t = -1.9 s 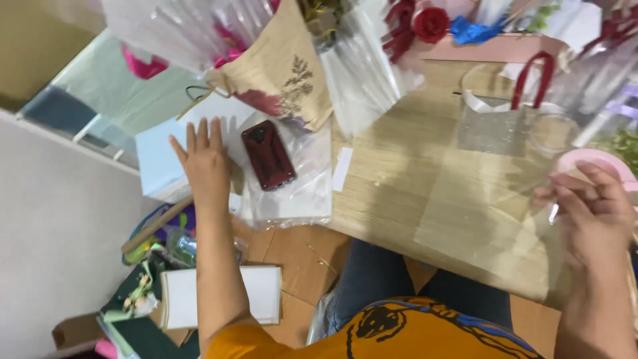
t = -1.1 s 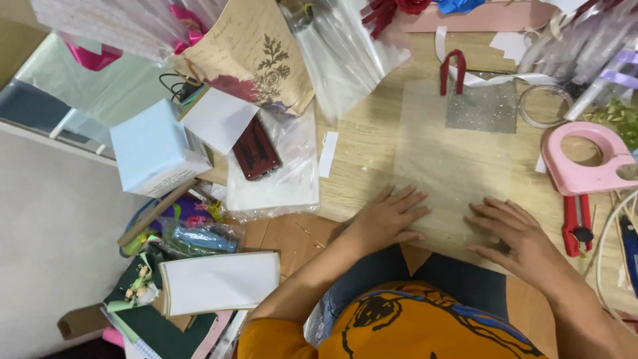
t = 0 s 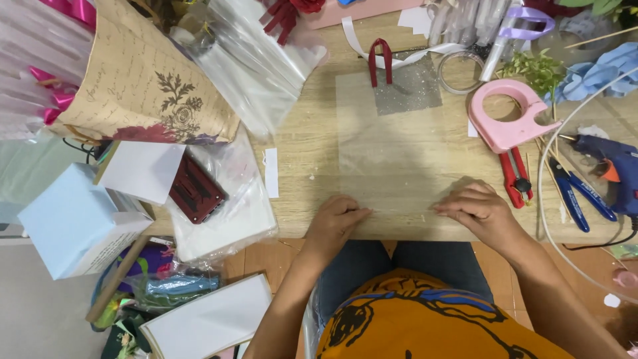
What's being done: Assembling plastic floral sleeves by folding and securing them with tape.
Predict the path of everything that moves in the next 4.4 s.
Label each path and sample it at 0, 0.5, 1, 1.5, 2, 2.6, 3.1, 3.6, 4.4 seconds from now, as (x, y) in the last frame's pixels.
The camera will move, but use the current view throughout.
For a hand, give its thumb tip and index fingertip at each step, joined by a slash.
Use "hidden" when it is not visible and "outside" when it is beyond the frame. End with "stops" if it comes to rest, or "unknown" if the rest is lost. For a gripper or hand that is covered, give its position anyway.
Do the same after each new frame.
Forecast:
left hand: (363, 215)/(371, 209) (363, 216)/(371, 217) (365, 218)/(370, 218) (365, 219)/(367, 216) (361, 216)/(362, 216) (358, 211)/(357, 215) (360, 214)/(355, 222) stops

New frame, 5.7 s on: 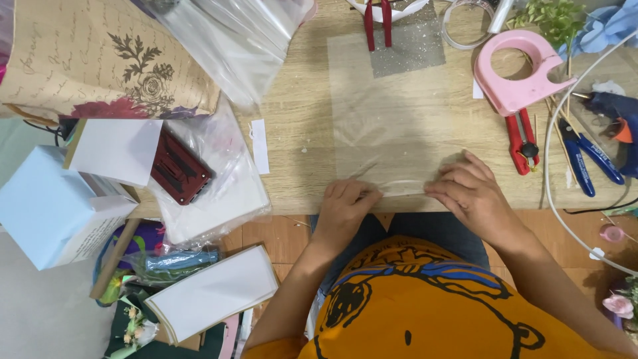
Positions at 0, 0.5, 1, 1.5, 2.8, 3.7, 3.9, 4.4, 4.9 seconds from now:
left hand: (377, 197)/(379, 194) (373, 197)/(374, 196) (367, 193)/(364, 195) (356, 192)/(355, 194) (351, 192)/(367, 195) (361, 189)/(364, 194) (365, 189)/(363, 196) (381, 195)/(387, 192) (384, 197)/(390, 197)
right hand: (431, 195)/(426, 188) (432, 190)/(434, 185) (438, 193)/(448, 188) (455, 191)/(453, 191) (460, 186)/(454, 186) (451, 187)/(452, 188) (451, 188)/(452, 187) (439, 193)/(428, 185) (429, 195)/(422, 190)

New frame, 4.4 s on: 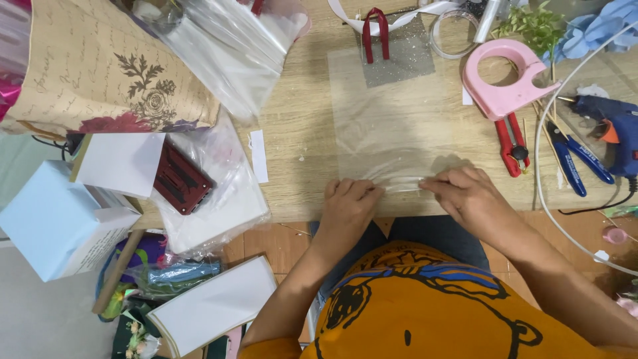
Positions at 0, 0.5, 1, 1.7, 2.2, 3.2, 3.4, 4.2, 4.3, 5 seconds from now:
left hand: (377, 198)/(382, 194) (380, 198)/(385, 198) (378, 199)/(385, 199) (378, 198)/(382, 198) (371, 200)/(376, 200) (370, 200)/(376, 199) (365, 195)/(373, 194) (369, 188)/(376, 188) (378, 190)/(383, 192) (379, 182)/(383, 183)
right hand: (433, 194)/(422, 186) (423, 196)/(416, 191) (424, 196)/(424, 194) (423, 196)/(423, 189) (431, 197)/(425, 195) (422, 196)/(422, 188) (425, 190)/(422, 186) (416, 184)/(415, 180) (416, 184)/(415, 179) (408, 181)/(406, 170)

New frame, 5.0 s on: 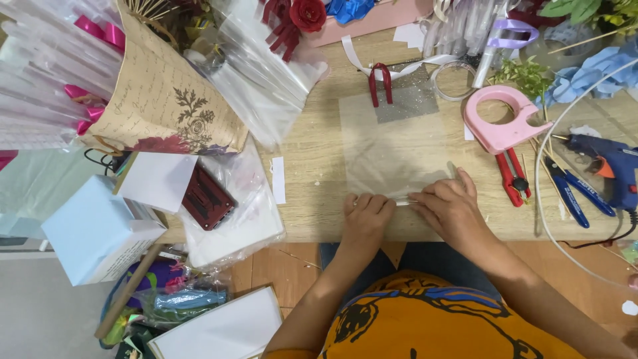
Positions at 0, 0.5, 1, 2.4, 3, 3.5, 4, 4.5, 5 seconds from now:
clear plastic sheet: (395, 150) (396, 146) (395, 145) (393, 134) (393, 132) (392, 130) (393, 154) stops
left hand: (389, 207)/(392, 207) (393, 205)/(398, 202) (395, 202)/(396, 190) (401, 198)/(393, 176) (401, 192)/(391, 169) (389, 179)/(388, 159) (381, 191)/(385, 191) stops
right hand: (416, 207)/(414, 197) (415, 198)/(409, 193) (408, 211)/(403, 191) (406, 192)/(400, 175) (408, 183)/(400, 168) (410, 170)/(400, 161) (411, 189)/(405, 185) (404, 201)/(399, 192) (407, 190)/(399, 183)

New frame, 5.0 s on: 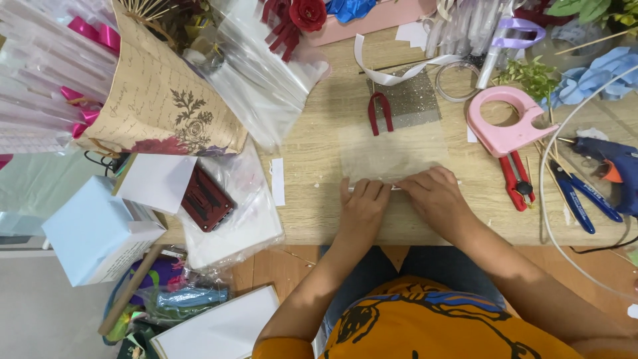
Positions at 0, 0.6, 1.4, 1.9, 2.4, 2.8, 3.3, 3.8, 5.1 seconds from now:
clear plastic sheet: (394, 158) (392, 157) (392, 153) (394, 169) (387, 172) (359, 172) (371, 171) (394, 174) (395, 177)
left hand: (383, 194)/(389, 189) (381, 189)/(388, 186) (381, 180)/(387, 177) (381, 193)/(388, 191) (386, 195)/(389, 194) (384, 196)/(389, 192) (383, 195)/(388, 192) (379, 193)/(386, 189) (376, 188)/(379, 185)
right hand: (409, 192)/(401, 185) (408, 182)/(402, 178) (406, 176)/(404, 171) (407, 192)/(404, 187) (400, 172)/(398, 148) (364, 173)/(354, 161) (384, 166)/(371, 153) (409, 193)/(407, 184) (411, 187)/(409, 181)

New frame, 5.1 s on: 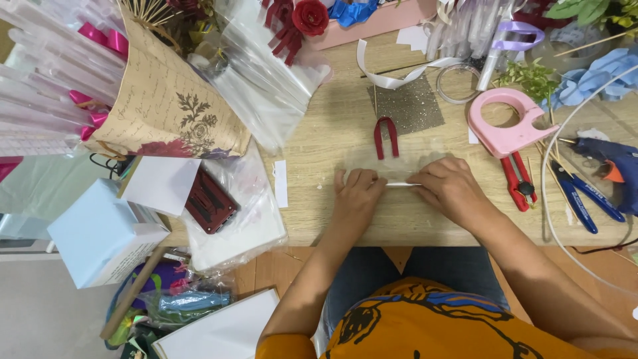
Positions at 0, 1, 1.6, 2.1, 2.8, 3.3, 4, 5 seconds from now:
clear plastic sheet: (398, 177) (395, 169) (394, 164) (393, 159) (383, 135) (410, 136) (411, 156) (411, 159)
dark red ribbon loop: (386, 137) (386, 137) (386, 137) (386, 137) (422, 139) (457, 177) (457, 187) (452, 195)
left hand: (380, 189)/(382, 186) (372, 178)/(377, 176) (373, 172)/(378, 168) (370, 165)/(376, 162) (397, 153)/(383, 125) (413, 155)/(415, 147) (413, 166)/(415, 148) (411, 169)/(417, 159)
right hand: (414, 187)/(412, 181) (413, 175)/(412, 168) (408, 170)/(410, 160) (405, 161)/(405, 154) (395, 164)/(396, 159) (454, 156)/(456, 149) (412, 171)/(409, 138) (409, 177)/(415, 142)

